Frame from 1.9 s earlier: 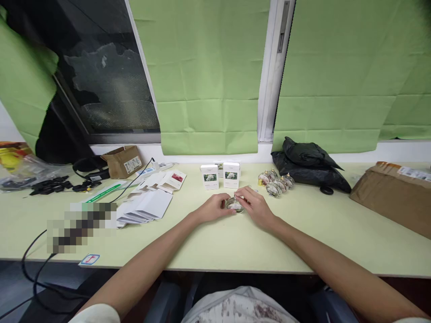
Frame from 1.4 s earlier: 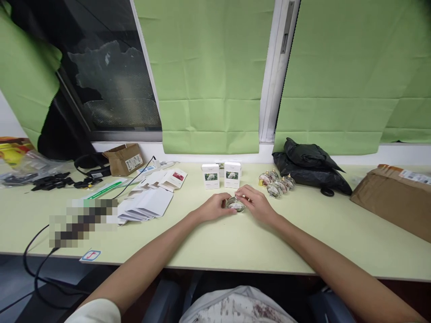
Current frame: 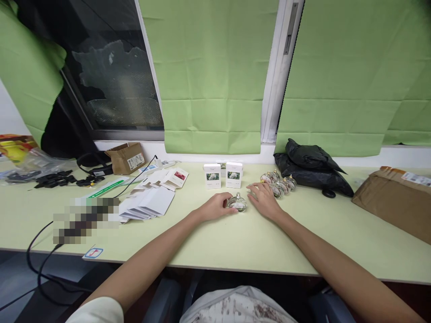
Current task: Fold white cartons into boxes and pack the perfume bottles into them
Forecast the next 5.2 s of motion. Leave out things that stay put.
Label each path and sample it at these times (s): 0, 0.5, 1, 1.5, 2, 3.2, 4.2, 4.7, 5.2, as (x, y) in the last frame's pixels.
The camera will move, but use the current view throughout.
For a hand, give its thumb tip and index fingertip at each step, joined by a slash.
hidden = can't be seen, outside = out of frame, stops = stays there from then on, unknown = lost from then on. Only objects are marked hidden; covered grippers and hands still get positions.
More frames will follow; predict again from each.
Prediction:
small clear bottle cap: (253, 191) (239, 192) stops
right hand: (250, 194)/(247, 188) (244, 199)/(236, 193) (242, 202)/(234, 197) (242, 202)/(235, 198) (243, 202)/(234, 200) (242, 199)/(237, 192) (242, 197)/(239, 197) stops

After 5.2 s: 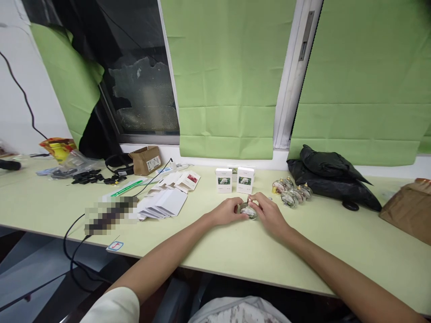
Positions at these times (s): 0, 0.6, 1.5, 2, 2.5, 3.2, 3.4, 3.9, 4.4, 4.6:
round glass perfume bottle: (248, 211) (246, 209) (245, 207) (243, 205) (231, 196) stops
round glass perfume bottle: (288, 199) (288, 199) (288, 199) (288, 199) (287, 196) (286, 197) (286, 197) (281, 188) (252, 215) (252, 214)
small clear bottle cap: (250, 200) (247, 199) (246, 197) (244, 196) (232, 187) stops
left hand: (250, 218)/(245, 211) (248, 215)/(241, 210) (216, 178)/(206, 176) (246, 209)/(243, 201) (232, 198)/(230, 190) (247, 212)/(239, 215) (246, 210)/(239, 214) (245, 206)/(242, 209) stops
right hand: (253, 202)/(250, 203) (253, 206)/(252, 190) (251, 209)/(248, 201) (250, 207)/(248, 197) (288, 186)/(292, 186) (288, 188)/(291, 189) (288, 188)/(290, 189) (281, 186)/(283, 187) (254, 208)/(255, 210) (253, 208)/(256, 209)

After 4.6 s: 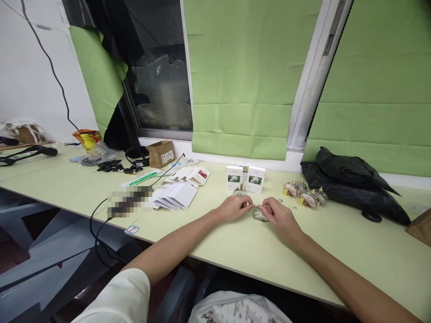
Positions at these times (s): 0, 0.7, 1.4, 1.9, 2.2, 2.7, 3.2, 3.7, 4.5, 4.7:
left hand: (254, 206)/(252, 209) (248, 205)/(256, 206) (259, 217)/(254, 212) stops
right hand: (262, 207)/(264, 209) (261, 205)/(263, 208) (275, 197)/(275, 196) (291, 204)/(294, 201) (295, 204)/(297, 201) (289, 199)/(289, 196) (268, 204)/(260, 201) stops

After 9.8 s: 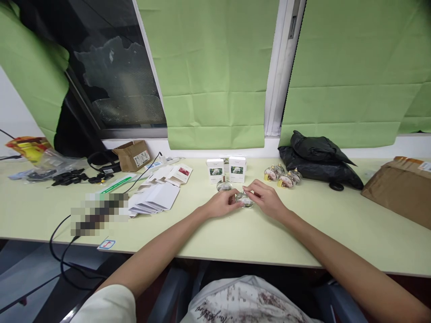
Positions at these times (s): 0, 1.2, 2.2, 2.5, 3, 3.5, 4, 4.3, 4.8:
right hand: (249, 192)/(243, 192) (249, 192)/(243, 192) (248, 194)/(243, 192) (249, 194)/(243, 193) (248, 193)/(243, 193) (249, 193)/(243, 193) (249, 192)/(244, 192) (248, 191)/(245, 191) (255, 186)/(252, 186)

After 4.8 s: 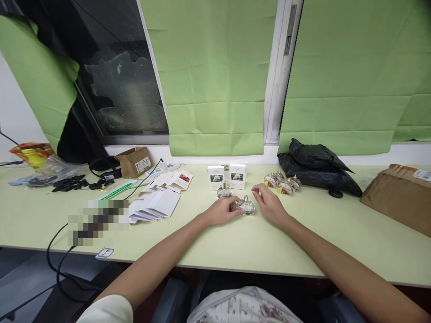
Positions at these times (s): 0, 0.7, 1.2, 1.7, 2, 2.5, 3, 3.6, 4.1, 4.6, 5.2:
small clear bottle cap: hidden (262, 196) (261, 195) (257, 189) (251, 192) (247, 195) (245, 196) stops
left hand: (245, 211)/(238, 210) (245, 212)/(239, 209) (245, 212)/(239, 209) (245, 211)/(238, 210) (245, 211)/(238, 209) (245, 211)/(239, 209) (245, 212)/(241, 208) (245, 211)/(241, 208) (245, 211)/(241, 208) (245, 211)/(239, 209) (235, 197)/(232, 199)
right hand: (256, 192)/(253, 192) (259, 197)/(258, 190) (263, 197)/(258, 193) (257, 191)/(255, 186) (253, 196)/(249, 189) (249, 197)/(244, 191) (247, 199)/(242, 194) (248, 200)/(243, 195) (248, 201)/(243, 195) (247, 201)/(242, 194) (245, 206)/(242, 193)

